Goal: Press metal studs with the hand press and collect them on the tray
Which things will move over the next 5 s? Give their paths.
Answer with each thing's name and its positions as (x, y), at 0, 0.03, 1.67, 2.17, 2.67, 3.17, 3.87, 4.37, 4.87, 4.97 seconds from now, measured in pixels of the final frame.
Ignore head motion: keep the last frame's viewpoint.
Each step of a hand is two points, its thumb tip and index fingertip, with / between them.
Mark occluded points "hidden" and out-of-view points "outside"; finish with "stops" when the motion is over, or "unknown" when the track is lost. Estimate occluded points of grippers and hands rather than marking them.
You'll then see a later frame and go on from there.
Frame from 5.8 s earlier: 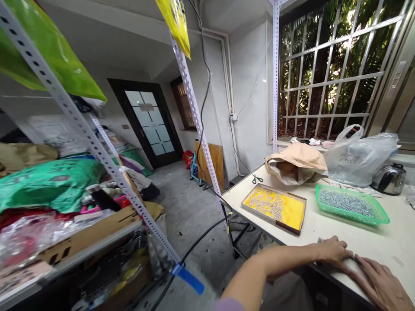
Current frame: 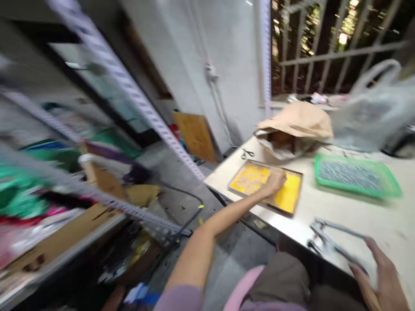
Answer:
silver hand press pliers: (333, 240) (333, 240) (333, 240) (333, 240) (333, 240) (332, 242) (328, 226) stops
small metal stud: hidden hidden hidden hidden (308, 235) (314, 236) (314, 229) stops
right hand: (350, 257)/(364, 235) (350, 257)/(364, 235) (364, 168)/(361, 163) unknown

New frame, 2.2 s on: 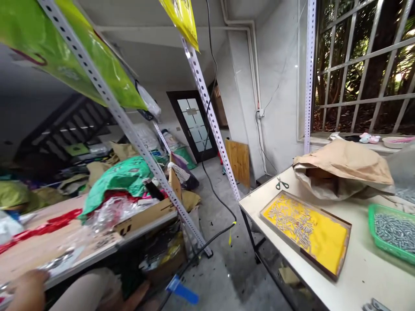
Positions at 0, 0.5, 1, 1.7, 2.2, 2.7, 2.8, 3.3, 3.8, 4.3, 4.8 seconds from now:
silver hand press pliers: (377, 306) (377, 306) outside outside outside outside outside outside outside outside outside

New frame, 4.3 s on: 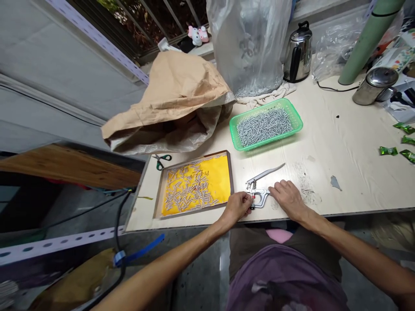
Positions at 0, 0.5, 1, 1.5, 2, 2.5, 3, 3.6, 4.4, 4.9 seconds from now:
silver hand press pliers: (261, 189) (263, 188) (263, 187) (262, 187) (262, 187) (264, 190) (264, 190) (275, 188) (266, 189) (264, 188)
left hand: (253, 199)/(252, 203) (263, 217)/(269, 213) (263, 213)/(266, 212) (253, 199)/(252, 205) (255, 201)/(253, 205) (259, 202)/(254, 207) (255, 200)/(252, 207) (276, 195)/(276, 182) (288, 211)/(292, 198) (284, 204)/(284, 194)
right hand: (274, 189)/(271, 192) (276, 171)/(272, 173) (270, 164)/(269, 169) (270, 165)/(269, 171) (271, 165)/(269, 171) (276, 199)/(267, 169) (277, 194)/(277, 180) (282, 194)/(280, 182) (274, 173)/(273, 166) (243, 198)/(245, 199)

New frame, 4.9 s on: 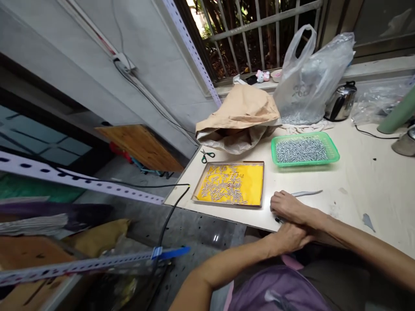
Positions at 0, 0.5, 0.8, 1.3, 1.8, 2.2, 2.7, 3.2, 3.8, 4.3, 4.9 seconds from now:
silver hand press pliers: (293, 204) (294, 208) (293, 208) (295, 209) (297, 213) (297, 214) (297, 214) (304, 215) (314, 217) (300, 212) (297, 209)
small metal stud: hidden hidden hidden (274, 200) (287, 220) (285, 223) (284, 223) hidden hidden hidden hidden
left hand: (309, 227)/(310, 218) (237, 178)/(239, 181) (237, 179)/(238, 182) (273, 201)/(270, 201) (293, 218)/(282, 222) (292, 223)/(283, 224) (292, 224)/(282, 226) (298, 221)/(297, 213) (310, 221)/(309, 217) (314, 239)/(320, 225) (320, 257)/(323, 233)
right hand: (272, 207)/(273, 210) (299, 161)/(295, 150) (305, 212)/(299, 210) (308, 221)/(307, 224) (311, 224)/(308, 225) (311, 225)/(307, 225) (308, 226)/(305, 197) (310, 224)/(312, 212) (317, 221)/(317, 219) (320, 217)/(319, 211) (276, 218)/(278, 221)

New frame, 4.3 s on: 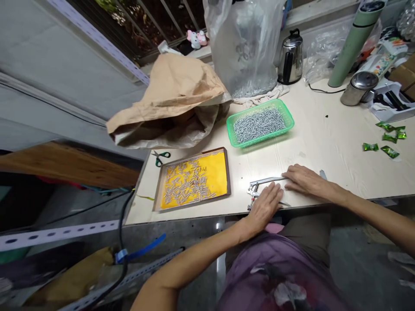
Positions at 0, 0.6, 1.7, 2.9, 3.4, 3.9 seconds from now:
silver hand press pliers: (265, 187) (264, 184) (260, 193) (262, 192) (271, 191) (277, 187)
small metal stud: hidden hidden (220, 176) (252, 202) hidden hidden
left hand: (281, 206)/(285, 192) (289, 218)/(289, 197) (219, 177)/(221, 179) (255, 199)/(249, 207) (268, 201)/(268, 190) (277, 196)/(277, 184)
right hand: (285, 185)/(284, 179) (246, 198)/(247, 201) (273, 193)/(271, 194) (275, 202)/(271, 172) (279, 199)/(277, 186) (286, 192)/(282, 185)

